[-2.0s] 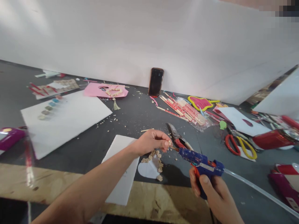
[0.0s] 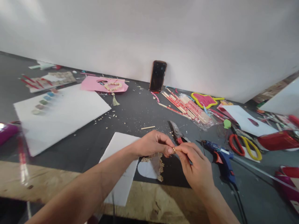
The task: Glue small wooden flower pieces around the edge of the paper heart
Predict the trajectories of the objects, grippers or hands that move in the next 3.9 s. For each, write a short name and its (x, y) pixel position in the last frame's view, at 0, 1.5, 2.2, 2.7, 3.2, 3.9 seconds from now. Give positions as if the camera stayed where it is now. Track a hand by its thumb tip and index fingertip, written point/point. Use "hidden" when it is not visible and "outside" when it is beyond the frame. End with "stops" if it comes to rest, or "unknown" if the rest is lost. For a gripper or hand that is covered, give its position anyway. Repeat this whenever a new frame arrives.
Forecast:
blue hot glue gun: (221, 154) (221, 154) (221, 154) (223, 156) (275, 173) (212, 177)
small wooden flower piece: (173, 150) (175, 149) (169, 135) (171, 136) (171, 140) (172, 146)
left hand: (177, 152)/(175, 151) (177, 152)/(173, 149) (169, 135)/(168, 137) (170, 134)/(168, 137) (172, 141)/(170, 140) (173, 147)/(172, 146)
right hand: (179, 150)/(175, 150) (176, 151)/(174, 147) (196, 150)/(194, 140) (221, 165)/(228, 164) (258, 176)/(249, 171) (210, 189)/(198, 185)

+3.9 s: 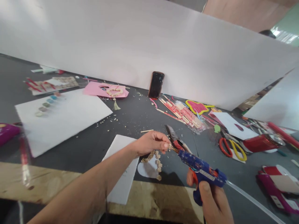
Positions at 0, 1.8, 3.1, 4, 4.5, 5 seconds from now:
blue hot glue gun: (203, 171) hidden (212, 155) stops
small wooden flower piece: (170, 146) (166, 134) (171, 146) stops
left hand: (170, 146)/(169, 146) (166, 133)/(165, 136) (173, 145)/(171, 147) stops

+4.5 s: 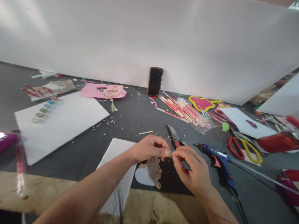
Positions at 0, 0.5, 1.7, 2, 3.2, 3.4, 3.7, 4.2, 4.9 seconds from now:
right hand: (176, 156)/(172, 157) (178, 155)/(177, 151) (173, 157)/(171, 153) (174, 157)/(173, 150) (172, 158)/(170, 151) stops

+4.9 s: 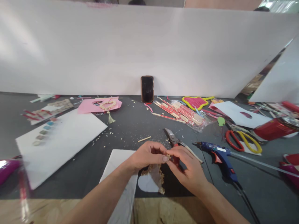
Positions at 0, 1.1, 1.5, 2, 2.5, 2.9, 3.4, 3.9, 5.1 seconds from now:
right hand: (169, 160)/(166, 153) (170, 159)/(167, 153) (169, 159)/(166, 153) (170, 160)/(166, 153) (170, 160)/(167, 154) (172, 159)/(169, 154) (171, 158)/(168, 152) (171, 158)/(168, 150) (176, 156)/(179, 157)

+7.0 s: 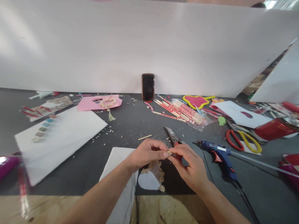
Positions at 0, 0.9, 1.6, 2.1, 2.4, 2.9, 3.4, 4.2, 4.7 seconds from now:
small wooden flower piece: (169, 152) (194, 146) hidden hidden hidden (164, 213) (159, 217) (174, 217) (173, 214)
left hand: (170, 155)/(168, 156) (144, 123)/(149, 130) (139, 119)/(145, 124) (134, 155)/(140, 145) (109, 180)/(118, 162) (145, 209)/(151, 199) (133, 185)/(139, 177) (147, 172)/(147, 167) (147, 172)/(146, 168)
right hand: (171, 157)/(169, 151) (194, 150)/(194, 145) outside outside/(102, 220) outside (167, 215)/(162, 206) (166, 220)/(161, 216) (179, 221)/(176, 217) (178, 219)/(175, 214)

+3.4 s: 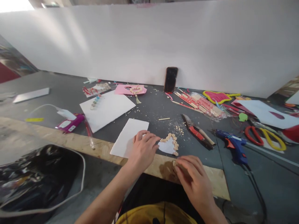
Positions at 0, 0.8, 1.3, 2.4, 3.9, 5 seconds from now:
small wooden flower piece: (175, 163) (185, 167) (185, 167) (155, 148) (158, 141) (158, 140)
left hand: (157, 144)/(161, 141) (166, 141)/(165, 139) (166, 141)/(164, 140) (153, 148)/(157, 148) (157, 141)/(158, 141) (155, 140)/(158, 142)
right hand: (180, 167)/(177, 162) (189, 172)/(188, 167) (188, 171)/(186, 166) (168, 160)/(164, 149) (190, 161)/(186, 156) (190, 162)/(187, 157)

